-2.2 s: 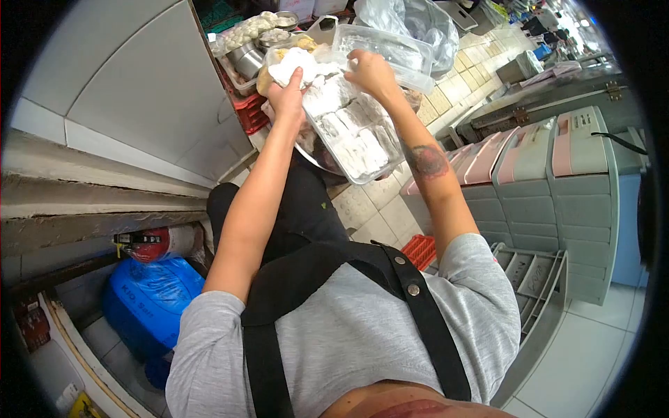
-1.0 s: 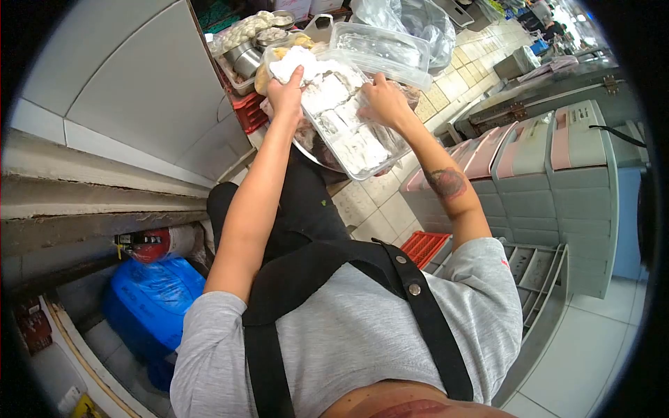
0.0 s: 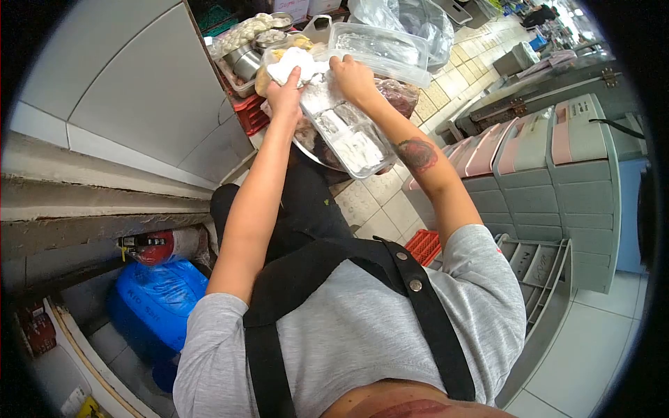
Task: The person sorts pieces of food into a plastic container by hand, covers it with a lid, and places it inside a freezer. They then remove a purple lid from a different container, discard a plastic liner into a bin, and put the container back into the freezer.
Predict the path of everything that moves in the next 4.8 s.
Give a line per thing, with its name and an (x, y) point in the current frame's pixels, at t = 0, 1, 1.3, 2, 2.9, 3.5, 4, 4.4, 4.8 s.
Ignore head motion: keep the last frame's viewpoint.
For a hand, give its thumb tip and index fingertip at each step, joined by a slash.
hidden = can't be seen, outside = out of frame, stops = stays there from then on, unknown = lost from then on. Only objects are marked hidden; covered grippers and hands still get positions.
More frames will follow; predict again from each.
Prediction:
right hand: (335, 75)/(339, 68) (340, 124)/(341, 105) (338, 119)/(339, 101) (332, 73)/(336, 62) (329, 91)/(333, 80) (351, 121)/(352, 106) (343, 116)/(350, 109) (339, 123)/(344, 113) (332, 129)/(339, 113)

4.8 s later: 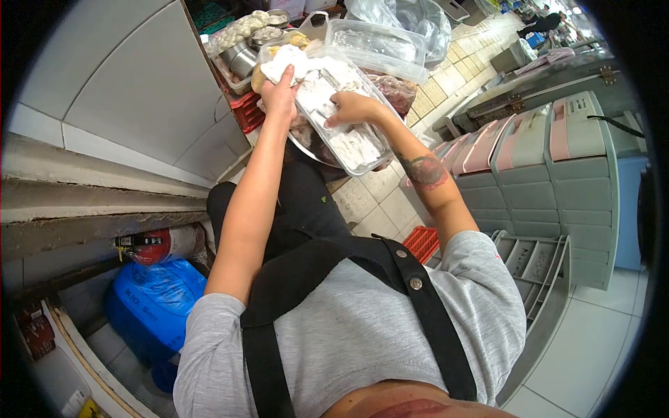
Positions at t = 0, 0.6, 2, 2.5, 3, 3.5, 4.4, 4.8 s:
right hand: (329, 125)/(336, 109) (330, 128)/(340, 117) (344, 114)/(349, 115) (355, 104)/(364, 93) (353, 112)/(357, 96) (351, 106)/(354, 90) (350, 112)/(353, 89) (347, 110)/(345, 75)

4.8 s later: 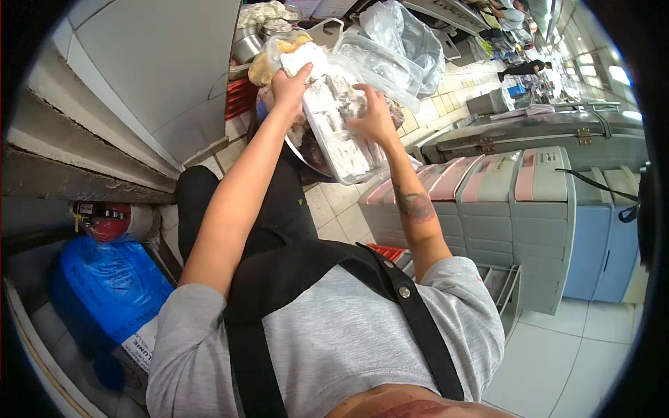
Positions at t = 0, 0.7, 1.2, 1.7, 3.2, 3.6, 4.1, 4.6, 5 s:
stack of white food pieces: (302, 59) (278, 55) (315, 80) stops
left hand: (310, 65)/(305, 61) (293, 59)/(283, 55) (360, 96)/(349, 87) (343, 109)/(346, 98) (334, 116)/(341, 111) (330, 124)/(339, 117) (330, 125)/(337, 113) (327, 126)/(331, 106) (326, 124)/(330, 105)
right hand: (351, 120)/(359, 88) (319, 83)/(331, 70) (370, 96)/(372, 80) (362, 110)/(363, 91) (366, 115)/(367, 115) (355, 130)/(357, 126) (350, 126)/(355, 116) (337, 126)/(346, 113) (384, 95)/(381, 93)

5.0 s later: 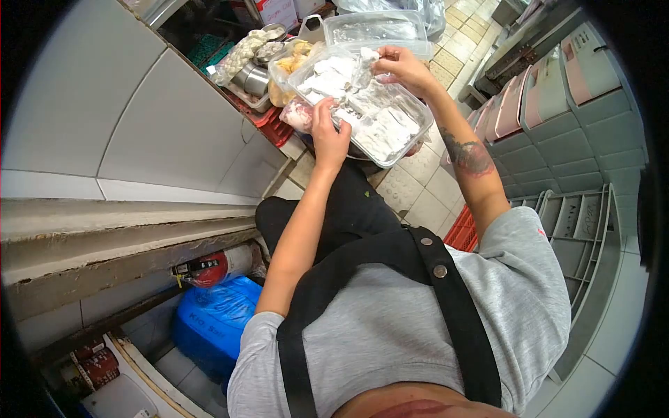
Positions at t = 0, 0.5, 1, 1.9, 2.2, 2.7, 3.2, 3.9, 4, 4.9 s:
left hand: (341, 120)/(334, 102) (342, 120)/(335, 101) (343, 121)/(337, 101) (338, 88)/(323, 68) (348, 96)/(335, 69) (345, 96)/(332, 71) (361, 97)/(331, 68) (341, 101)/(327, 75) (343, 99)/(328, 74) (324, 104)/(311, 80)
right hand: (374, 64)/(372, 63) (357, 108)/(363, 95) (360, 117)/(355, 101) (364, 77)/(359, 52) (378, 93)/(369, 59) (377, 93)/(371, 60) (359, 95)/(344, 68) (362, 85)/(327, 69) (357, 84)/(324, 67) (347, 89)/(330, 70)

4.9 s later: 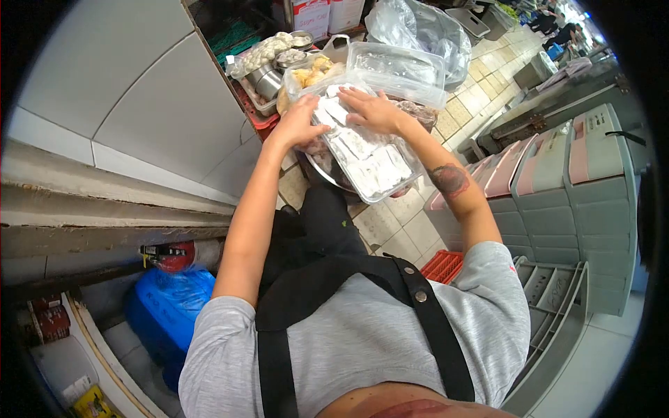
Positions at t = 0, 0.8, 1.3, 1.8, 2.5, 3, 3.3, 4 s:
left hand: (327, 129)/(321, 102) (333, 138)/(324, 108) (330, 126)/(321, 108) (330, 121)/(320, 100) (330, 128)/(326, 107) (323, 125)/(322, 109) (316, 104)/(319, 90) (333, 100)/(327, 96)
right hand: (352, 120)/(342, 97) (347, 126)/(337, 103) (345, 111)/(340, 100) (345, 111)/(341, 101) (347, 110)/(344, 99) (351, 124)/(340, 114) (352, 126)/(346, 112) (350, 119)/(349, 106)

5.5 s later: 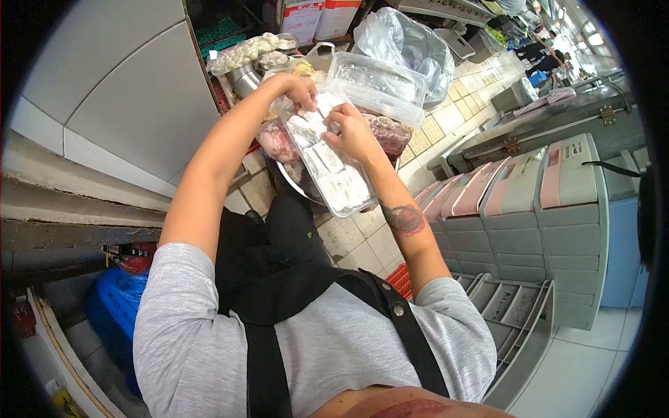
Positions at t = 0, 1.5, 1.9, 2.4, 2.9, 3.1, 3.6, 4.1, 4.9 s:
stack of white food pieces: (310, 122) (320, 112) (317, 112) (319, 111) (325, 112) stops
left hand: (315, 110)/(310, 107) (298, 130)/(306, 115) (283, 120)/(292, 112) (296, 121)/(300, 113) (332, 130)/(332, 101) (346, 160)/(351, 123) (345, 134)/(348, 106) (348, 135)/(353, 106) (314, 78)/(303, 59)
right hand: (328, 136)/(328, 124) (319, 146)/(323, 129) (312, 151)/(311, 135) (319, 143)/(319, 132) (364, 107)/(366, 90) (401, 113)/(406, 102) (326, 189)/(369, 152) (324, 184)/(363, 152) (424, 116)/(417, 103)

